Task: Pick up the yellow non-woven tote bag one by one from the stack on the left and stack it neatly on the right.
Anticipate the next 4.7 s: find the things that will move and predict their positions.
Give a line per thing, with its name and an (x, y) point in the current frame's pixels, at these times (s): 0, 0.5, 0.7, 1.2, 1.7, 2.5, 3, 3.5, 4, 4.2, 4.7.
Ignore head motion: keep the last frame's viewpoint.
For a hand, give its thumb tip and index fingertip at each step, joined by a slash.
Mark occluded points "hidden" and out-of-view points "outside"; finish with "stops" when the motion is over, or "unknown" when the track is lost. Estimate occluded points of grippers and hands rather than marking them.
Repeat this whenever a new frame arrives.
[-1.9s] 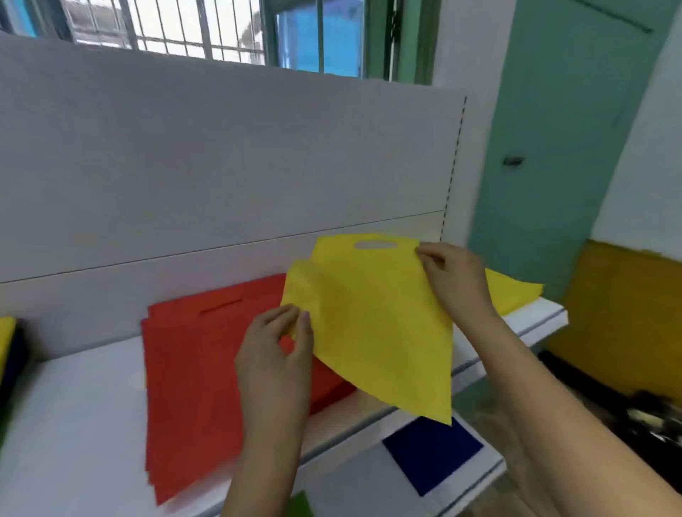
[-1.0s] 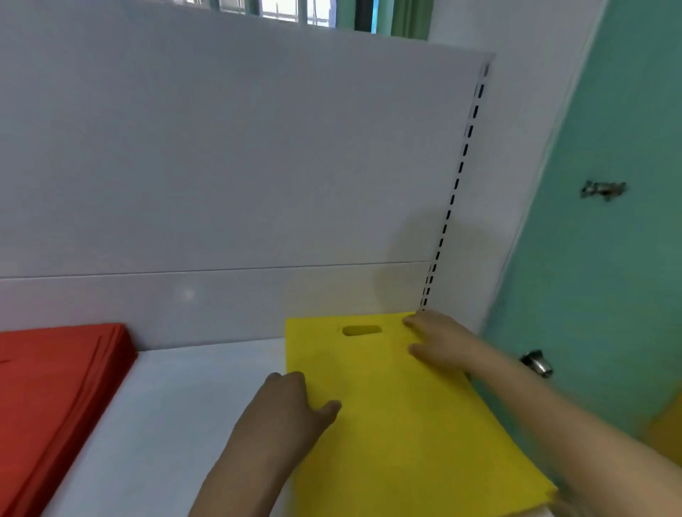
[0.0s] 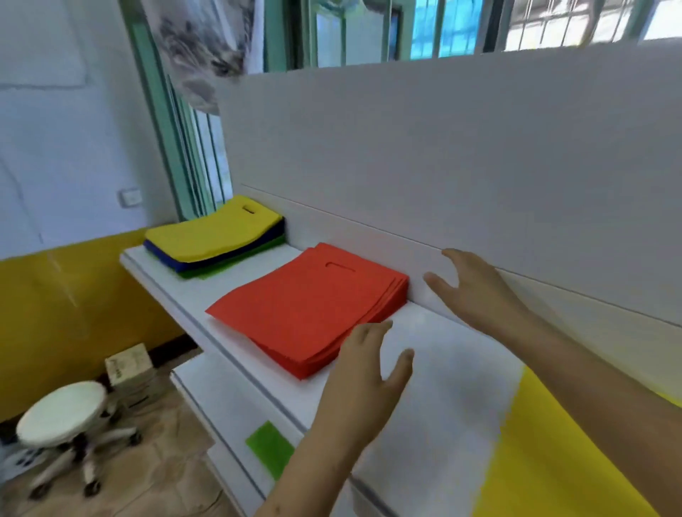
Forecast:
yellow non-woven tote bag: (216, 230) (216, 230) (216, 230) (216, 230) (197, 228) (208, 257) (395, 419) (590, 451) outside (327, 388) (327, 388)
left hand: (413, 347)/(397, 311) (190, 267)/(190, 248) (174, 252)/(173, 239) (183, 224)/(169, 213) (191, 217)/(198, 216) (273, 271)/(291, 259) (463, 396)/(483, 376) (540, 424)/(527, 389) (568, 446)/(531, 395) (541, 430)/(505, 369) (229, 291)/(229, 266)
right hand: (424, 273)/(442, 247) (250, 238)/(273, 220) (229, 226)/(254, 216) (244, 229)/(269, 212) (238, 216)/(249, 220) (365, 299)/(383, 304) outside outside outside (654, 384)/outside (285, 238)/(318, 226)

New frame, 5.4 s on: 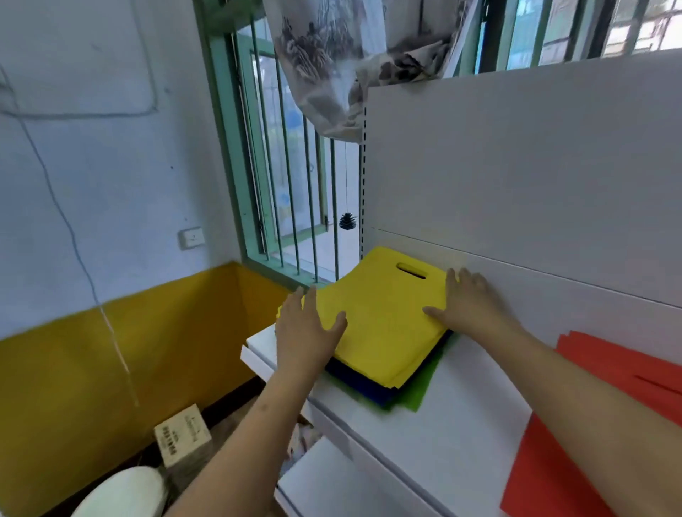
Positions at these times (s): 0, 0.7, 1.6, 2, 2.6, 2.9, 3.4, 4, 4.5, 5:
yellow non-woven tote bag: (378, 314) (370, 312) outside hidden hidden hidden hidden hidden hidden hidden
left hand: (342, 310)/(309, 286) (328, 319)/(328, 309) outside unknown
right hand: (422, 303)/(454, 267) (422, 300)/(436, 276) unknown

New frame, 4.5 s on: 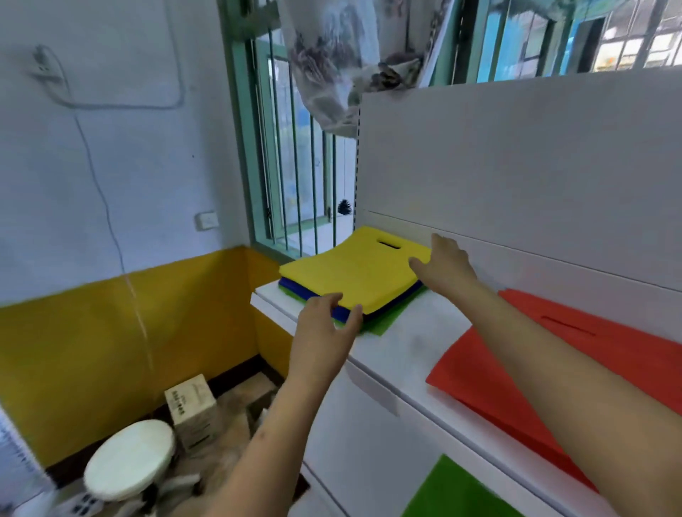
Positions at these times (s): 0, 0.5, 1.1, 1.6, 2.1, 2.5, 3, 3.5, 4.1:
yellow non-woven tote bag: (357, 267) (357, 267) (362, 259) (525, 284) hidden outside outside hidden hidden
left hand: (359, 303)/(341, 289) (321, 272)/(299, 263) (330, 247)/(335, 246) (455, 278)/(480, 279) outside outside outside outside outside
right hand: (409, 258)/(436, 235) (385, 273)/(410, 264) (403, 249)/(405, 265) (649, 312)/(631, 336) unknown

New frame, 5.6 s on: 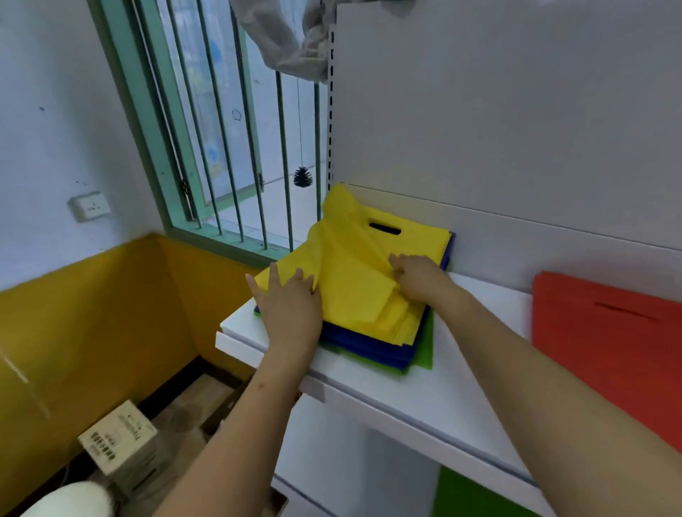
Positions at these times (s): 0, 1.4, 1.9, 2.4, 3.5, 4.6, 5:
yellow non-woven tote bag: (354, 272) outside outside outside hidden hidden outside
yellow non-woven tote bag: (416, 240) (416, 240) (416, 240) (416, 240) (416, 240) (362, 275) (415, 260)
left hand: (314, 281)/(309, 273) outside outside outside (549, 413)/(488, 364) (309, 277)/(308, 271) (371, 245)/(377, 259)

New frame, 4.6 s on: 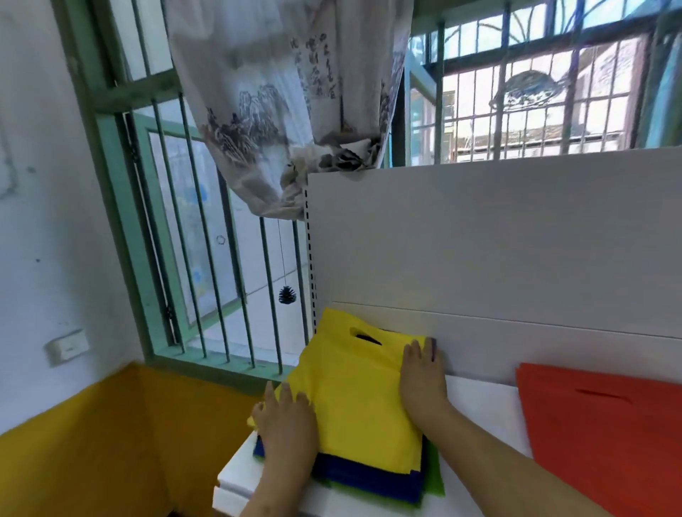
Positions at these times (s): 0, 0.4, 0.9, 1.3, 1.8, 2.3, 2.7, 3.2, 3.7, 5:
yellow non-woven tote bag: (357, 392) (402, 380) outside hidden outside outside outside outside stops
yellow non-woven tote bag: hidden (389, 389) (389, 389) (389, 389) (389, 389) (389, 389) (389, 389) (389, 389) (389, 389) (357, 389)
left hand: (306, 402)/(303, 394) (362, 367)/(369, 377) outside outside outside outside outside outside (646, 498)/(573, 453) (302, 412)/(299, 401)
right hand: (410, 367)/(411, 341) (478, 364)/(478, 352) outside unknown

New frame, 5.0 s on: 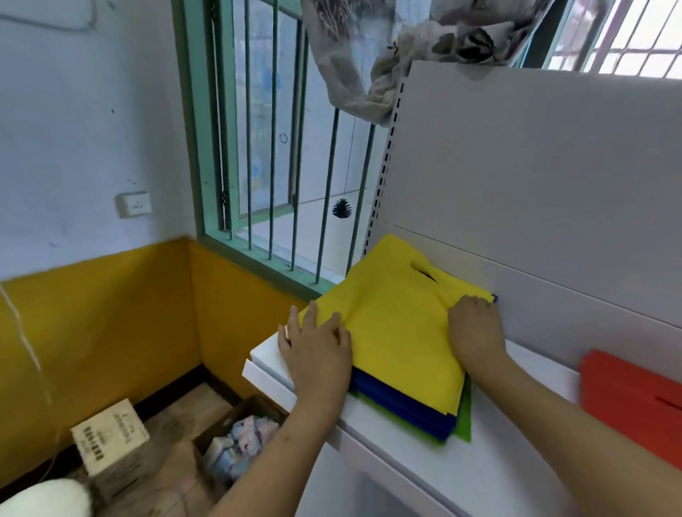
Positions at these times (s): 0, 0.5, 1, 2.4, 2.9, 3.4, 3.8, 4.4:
yellow non-woven tote bag: (400, 320) (494, 370) outside outside outside hidden hidden hidden
left hand: (340, 323)/(339, 312) (420, 314)/(421, 301) outside outside outside outside outside (409, 328)/(371, 302)
right hand: (468, 331)/(462, 334) (615, 370)/(604, 388) unknown

